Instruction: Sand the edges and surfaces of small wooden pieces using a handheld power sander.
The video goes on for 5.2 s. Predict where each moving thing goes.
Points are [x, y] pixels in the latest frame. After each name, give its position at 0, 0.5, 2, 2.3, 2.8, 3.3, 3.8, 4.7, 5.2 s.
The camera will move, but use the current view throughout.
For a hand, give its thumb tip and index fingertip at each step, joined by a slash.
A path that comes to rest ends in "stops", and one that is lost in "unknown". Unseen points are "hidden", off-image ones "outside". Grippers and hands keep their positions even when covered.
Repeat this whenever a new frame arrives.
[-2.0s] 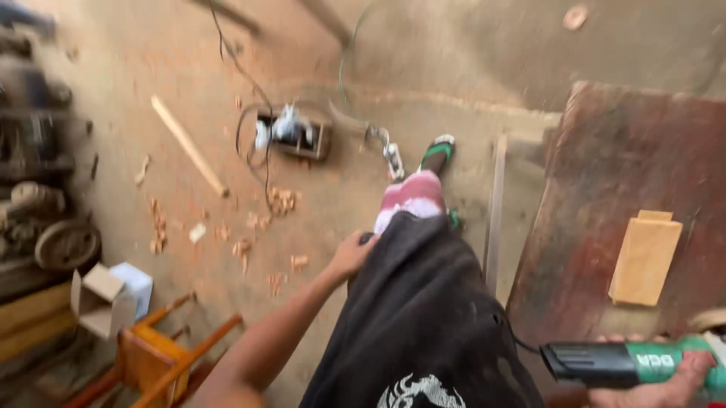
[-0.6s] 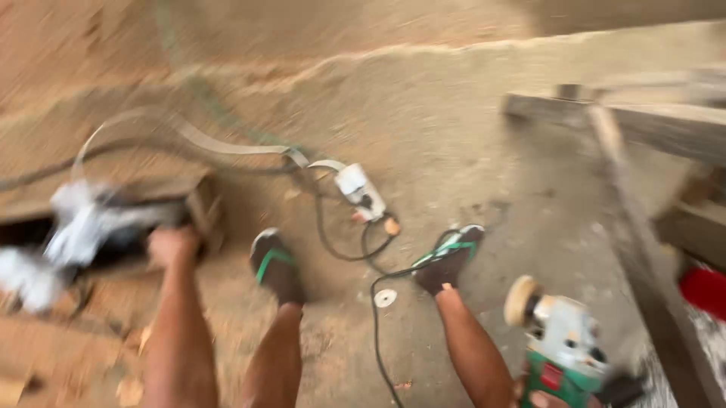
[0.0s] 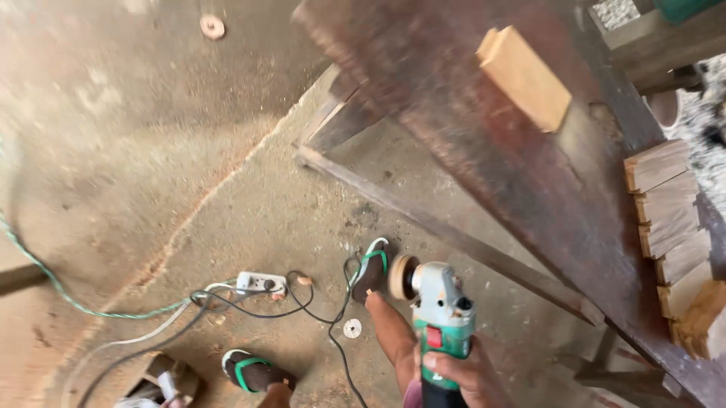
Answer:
green and grey power sander: [440, 323] [640, 286] [585, 192] [587, 191] [577, 197] [581, 194] [591, 203] [629, 407] outside
ballpoint pen: hidden [524, 123] [391, 241] [394, 241] [394, 246] [389, 252] [421, 249] [640, 184] [571, 338]
right hand: [436, 359]/[424, 325] [641, 302]/[601, 271] [572, 211]/[547, 180] [575, 210]/[548, 182] [569, 220]/[536, 197] [571, 215]/[540, 193] [589, 228]/[554, 199] [631, 405]/[602, 385] outside

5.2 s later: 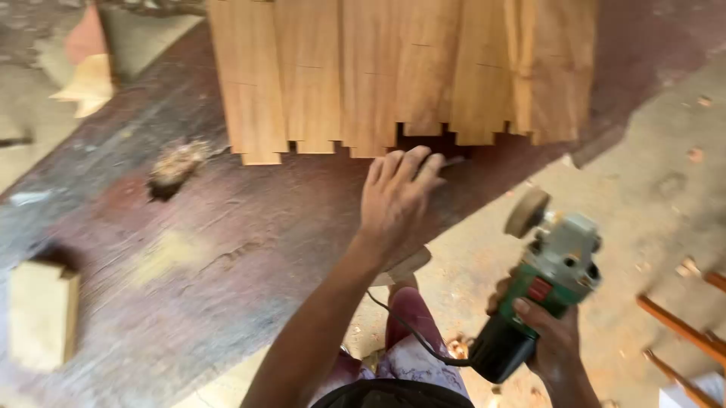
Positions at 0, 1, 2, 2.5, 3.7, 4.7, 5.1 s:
green and grey power sander: [544, 289] [379, 285] [306, 301] [282, 313] [260, 322] [299, 296] [317, 285]
ballpoint pen: [447, 162] [456, 138] stops
tan wooden piece with tenons: [429, 62] [232, 284] [218, 305] [218, 305] [238, 288] [259, 286] [262, 285]
left hand: [425, 179]/[428, 159] [207, 319]/[174, 302] [288, 356]/[286, 325] [264, 366]/[265, 340] [198, 354]/[216, 326] [222, 337]/[214, 326] [221, 337]/[215, 326]
right hand: [515, 308]/[517, 273] [368, 327]/[371, 301] [325, 331]/[327, 309] [309, 341]/[308, 318] [266, 363]/[266, 339] [299, 339]/[301, 312] [311, 329]/[318, 302]

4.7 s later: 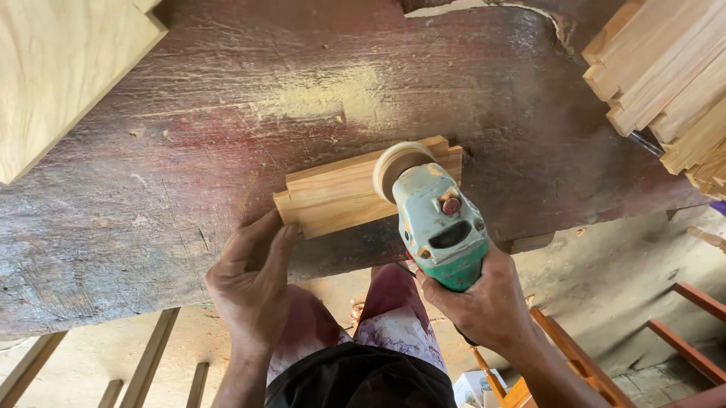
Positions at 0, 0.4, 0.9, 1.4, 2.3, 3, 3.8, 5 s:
green and grey power sander: [439, 224] [461, 220] [483, 228] [456, 248] [388, 262] [422, 256] [493, 242] [442, 231]
tan wooden piece with tenons: [365, 188] [362, 188] [365, 185] [383, 186] [380, 188] [381, 185] [385, 186] [373, 180]
left hand: [291, 232]/[281, 212] [290, 231]/[282, 213] [294, 229]/[270, 183] [251, 216]/[281, 192] [239, 190]/[290, 189] [303, 224]/[286, 200] [307, 223]/[291, 197] [206, 225]/[266, 196]
right hand: [420, 276]/[425, 244] [435, 269]/[446, 241] [454, 273]/[461, 253] [431, 294]/[437, 275] [373, 317]/[376, 292] [405, 307]/[411, 281] [467, 291]/[473, 270] [417, 287]/[424, 263]

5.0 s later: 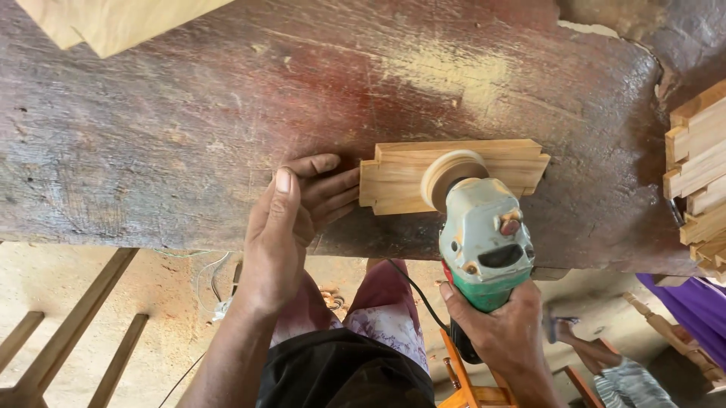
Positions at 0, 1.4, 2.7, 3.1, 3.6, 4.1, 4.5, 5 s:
green and grey power sander: [484, 240] [465, 235] [540, 238] [584, 239] [602, 300] [523, 288] [493, 284] [463, 281]
tan wooden piece with tenons: [451, 172] [447, 172] [449, 176] [454, 174] [475, 202] stops
left hand: [281, 171]/[333, 158] [365, 203]/[348, 167] [371, 203]/[357, 164] [371, 202]/[355, 164] [388, 193]/[418, 185] [391, 194]/[427, 173] [388, 199]/[422, 174] [396, 202]/[418, 175]
right hand: [446, 290]/[456, 267] [436, 284]/[443, 257] [505, 278]/[513, 261] [537, 277]/[548, 259] [541, 329]/[555, 302] [482, 329]/[492, 308] [453, 332]/[463, 315] [426, 333]/[435, 307]

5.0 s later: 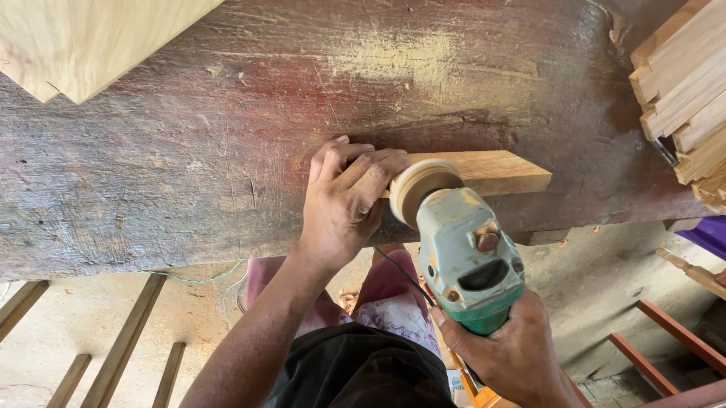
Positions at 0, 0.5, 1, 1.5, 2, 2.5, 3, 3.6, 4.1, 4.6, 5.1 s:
green and grey power sander: [468, 258] [484, 259] [513, 261] [551, 259] [594, 257] [484, 270] [524, 264] [642, 265] [629, 271] [562, 233] [527, 229]
tan wooden piece with tenons: [465, 172] [469, 173] [465, 177] [461, 177] [466, 178] [464, 173] [459, 177] [465, 175] [492, 135] [475, 146] [478, 139]
left hand: [389, 191]/[403, 160] [382, 181]/[404, 158] [377, 177]/[413, 159] [370, 191]/[412, 159] [378, 186]/[415, 161] [364, 179]/[406, 161] [369, 191]/[409, 161] [362, 190]/[365, 157] [446, 182]/[448, 156] [379, 163]/[403, 137] [387, 171]/[398, 132]
right hand: [438, 315]/[444, 289] [455, 312]/[466, 284] [486, 311]/[493, 286] [518, 302]/[523, 277] [552, 296]/[558, 276] [478, 322]/[484, 275] [505, 313]/[508, 287] [590, 299]/[599, 276] [569, 309]/[586, 278] [527, 286]/[530, 262] [496, 288]/[504, 260]

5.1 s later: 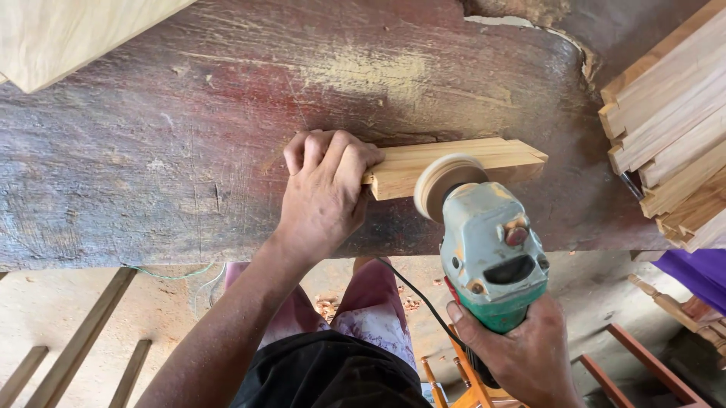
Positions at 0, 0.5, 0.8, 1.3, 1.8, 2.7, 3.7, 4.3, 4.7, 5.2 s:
green and grey power sander: [491, 255] [450, 257] [468, 255] [507, 256] [434, 261] [535, 257] [489, 264] [573, 274] [581, 297] [546, 263]
tan wooden piece with tenons: [451, 163] [450, 161] [452, 162] [448, 169] [448, 165] [436, 173] [427, 176] [427, 183] [384, 140] [449, 141]
left hand: [362, 186]/[375, 150] [368, 185]/[372, 148] [364, 186]/[373, 151] [358, 184]/[375, 150] [364, 191]/[375, 154] [337, 189]/[377, 155] [334, 189]/[370, 156] [336, 185]/[373, 159] [336, 131]/[323, 115] [545, 374]/[499, 275]
right hand: [457, 310]/[467, 283] [421, 316]/[430, 293] [439, 313]/[447, 286] [468, 309]/[475, 283] [421, 324]/[425, 284] [501, 305]/[509, 281] [477, 320]/[484, 279] [533, 313]/[540, 293] [544, 326]/[549, 306] [524, 304]/[514, 278]

